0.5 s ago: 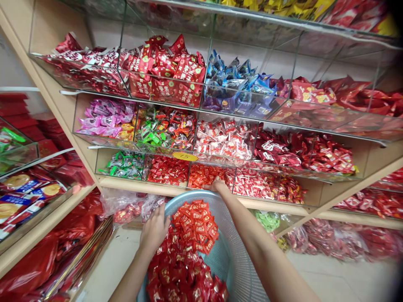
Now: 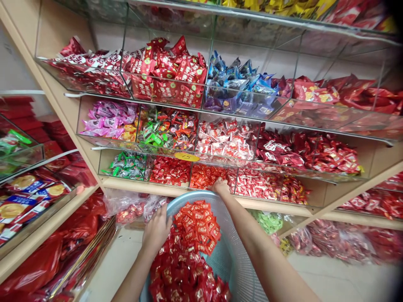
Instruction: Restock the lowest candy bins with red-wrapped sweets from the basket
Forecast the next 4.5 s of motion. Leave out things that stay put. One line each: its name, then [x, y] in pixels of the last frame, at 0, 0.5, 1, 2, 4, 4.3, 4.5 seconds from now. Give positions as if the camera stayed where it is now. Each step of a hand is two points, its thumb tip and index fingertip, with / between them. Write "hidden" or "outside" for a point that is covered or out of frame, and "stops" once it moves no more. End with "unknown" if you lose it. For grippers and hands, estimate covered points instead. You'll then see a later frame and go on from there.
handful of orange-red wrapped sweets: hidden hidden hidden [214, 182] hidden hidden [209, 217]

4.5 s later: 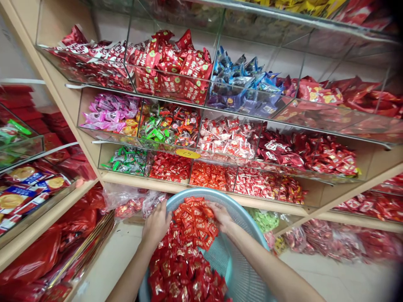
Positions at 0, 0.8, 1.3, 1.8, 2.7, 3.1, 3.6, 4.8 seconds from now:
right hand: [207, 202]/[207, 203] [210, 200]/[208, 197] [210, 203]/[210, 198] [207, 205]/[210, 196] [210, 203]/[212, 197] [217, 210]/[219, 204] [218, 206]/[218, 203] [215, 213]/[213, 209]

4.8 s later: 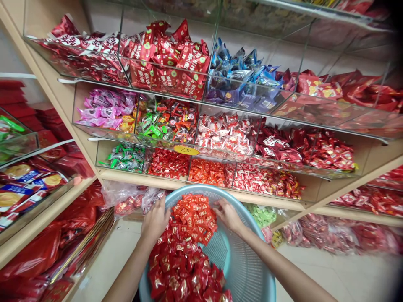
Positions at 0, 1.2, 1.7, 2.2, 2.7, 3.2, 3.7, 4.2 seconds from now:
light blue plastic basket: [208, 249] [207, 249] [207, 250] [207, 248] [202, 234] [203, 236] [207, 237] [206, 241]
right hand: [213, 208]/[211, 205] [207, 201]/[210, 205] [217, 251]/[209, 250] [212, 220]/[210, 224] [193, 166]/[195, 160] [194, 173]/[194, 167] [198, 181]/[199, 173] [200, 179]/[198, 174]

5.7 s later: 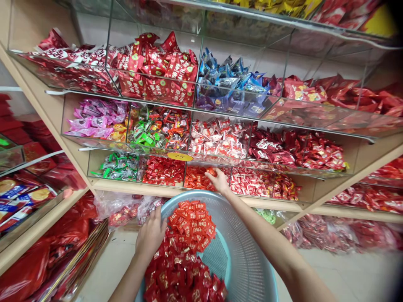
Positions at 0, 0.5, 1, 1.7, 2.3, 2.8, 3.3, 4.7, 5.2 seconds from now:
right hand: [206, 173]/[208, 172] [205, 209]/[203, 205] [205, 211]/[200, 206] [201, 213]/[201, 210] [198, 223]/[200, 221] [192, 225]/[193, 221] [206, 194]/[205, 193] [211, 177]/[213, 174] [186, 223]/[184, 213]

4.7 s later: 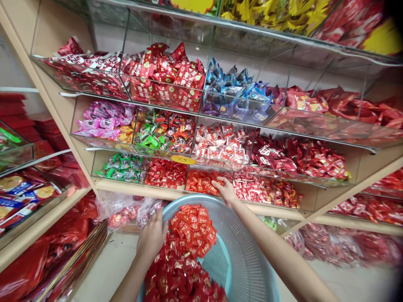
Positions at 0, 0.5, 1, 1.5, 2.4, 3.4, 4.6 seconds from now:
right hand: [213, 181]/[216, 178] [188, 226]/[185, 216] [172, 234]/[164, 223] [177, 221]/[174, 207] [194, 217]/[193, 212] [203, 193]/[206, 183] [199, 181]/[200, 183]

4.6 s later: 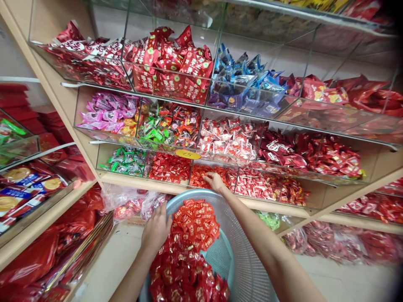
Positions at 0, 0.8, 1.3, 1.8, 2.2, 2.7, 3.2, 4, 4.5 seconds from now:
right hand: [202, 176]/[204, 178] [193, 217]/[201, 220] [182, 226]/[188, 224] [184, 224]/[191, 221] [187, 221]/[194, 220] [205, 213]/[203, 207] [213, 205]/[213, 200] [206, 206]/[205, 201] [224, 225]/[223, 228]

